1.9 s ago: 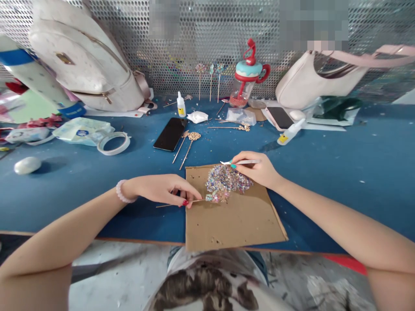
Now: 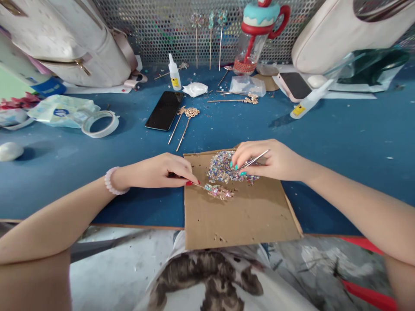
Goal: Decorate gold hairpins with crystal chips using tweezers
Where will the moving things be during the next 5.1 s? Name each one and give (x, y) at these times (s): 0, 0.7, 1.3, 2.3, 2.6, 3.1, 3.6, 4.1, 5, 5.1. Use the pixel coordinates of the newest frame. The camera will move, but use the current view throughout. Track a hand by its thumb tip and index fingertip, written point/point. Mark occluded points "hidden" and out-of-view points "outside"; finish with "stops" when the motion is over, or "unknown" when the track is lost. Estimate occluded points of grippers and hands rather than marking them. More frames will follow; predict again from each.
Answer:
metal tweezers: (251, 162) (252, 164) (251, 166) (249, 160) (247, 152) (243, 152) (247, 149) stops
right hand: (239, 171)/(239, 171) (239, 173)/(242, 175) (239, 173)/(243, 176) (237, 166)/(237, 167) (235, 157)/(234, 158) (233, 157)/(231, 158) (235, 153)/(234, 154) stops

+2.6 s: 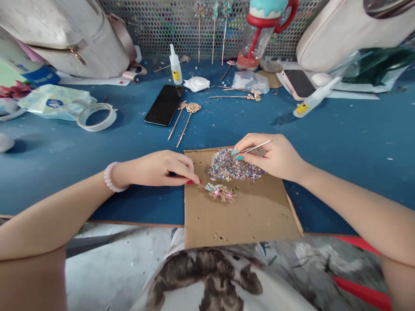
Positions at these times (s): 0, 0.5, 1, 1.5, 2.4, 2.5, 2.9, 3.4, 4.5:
right hand: (237, 155)/(236, 155) (234, 155)/(233, 156) (237, 150)/(236, 152) (240, 150)/(237, 152) (240, 151)/(237, 153) (239, 151)/(238, 154) (240, 151)/(239, 155) (238, 160)/(239, 165) (238, 156)/(238, 159)

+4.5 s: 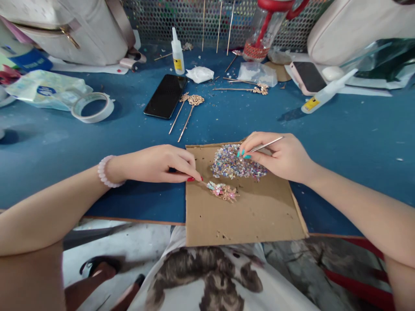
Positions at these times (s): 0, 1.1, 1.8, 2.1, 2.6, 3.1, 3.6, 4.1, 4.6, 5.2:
metal tweezers: (261, 148) (255, 166) (253, 167) (254, 168) (254, 169) (253, 172) stops
right hand: (243, 152)/(243, 155) (241, 173)/(243, 175) (241, 172)/(241, 173) (241, 173)/(241, 175) (241, 174)/(241, 176) (238, 178)/(239, 179) stops

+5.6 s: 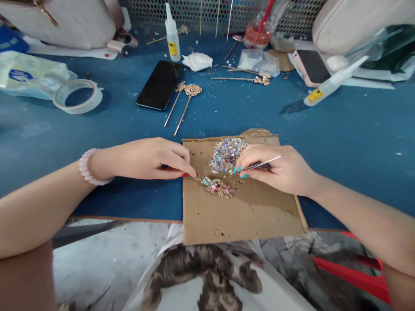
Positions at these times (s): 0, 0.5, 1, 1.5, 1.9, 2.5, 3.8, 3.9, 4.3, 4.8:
right hand: (239, 173)/(241, 173) (240, 175)/(242, 175) (239, 174)/(241, 176) (238, 175)/(240, 176) (238, 176)/(241, 176) (240, 176)/(241, 176) (238, 177)/(241, 177) (238, 177)/(241, 178) (239, 179)/(241, 179) (238, 179)/(241, 182)

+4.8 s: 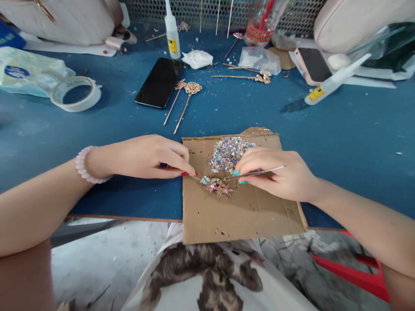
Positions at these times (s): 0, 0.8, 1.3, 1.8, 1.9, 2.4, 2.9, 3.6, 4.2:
left hand: (183, 172)/(196, 179) (183, 172)/(196, 180) (182, 172)/(197, 180) (182, 171)/(197, 179) (183, 171)/(197, 179) (182, 176)/(196, 180) (188, 184)/(204, 183) stops

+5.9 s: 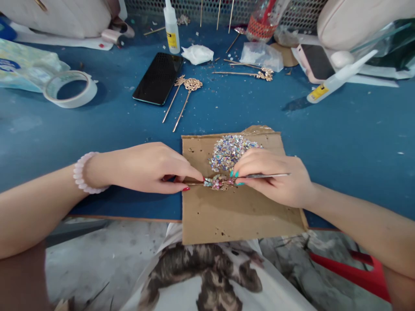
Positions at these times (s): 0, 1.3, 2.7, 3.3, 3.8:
metal tweezers: (258, 176) (265, 157) (264, 155) (265, 152) (256, 154)
right hand: (236, 179)/(237, 184) (246, 164)/(245, 164) (247, 158)/(246, 160) (246, 156)/(246, 158) (238, 154)/(238, 157)

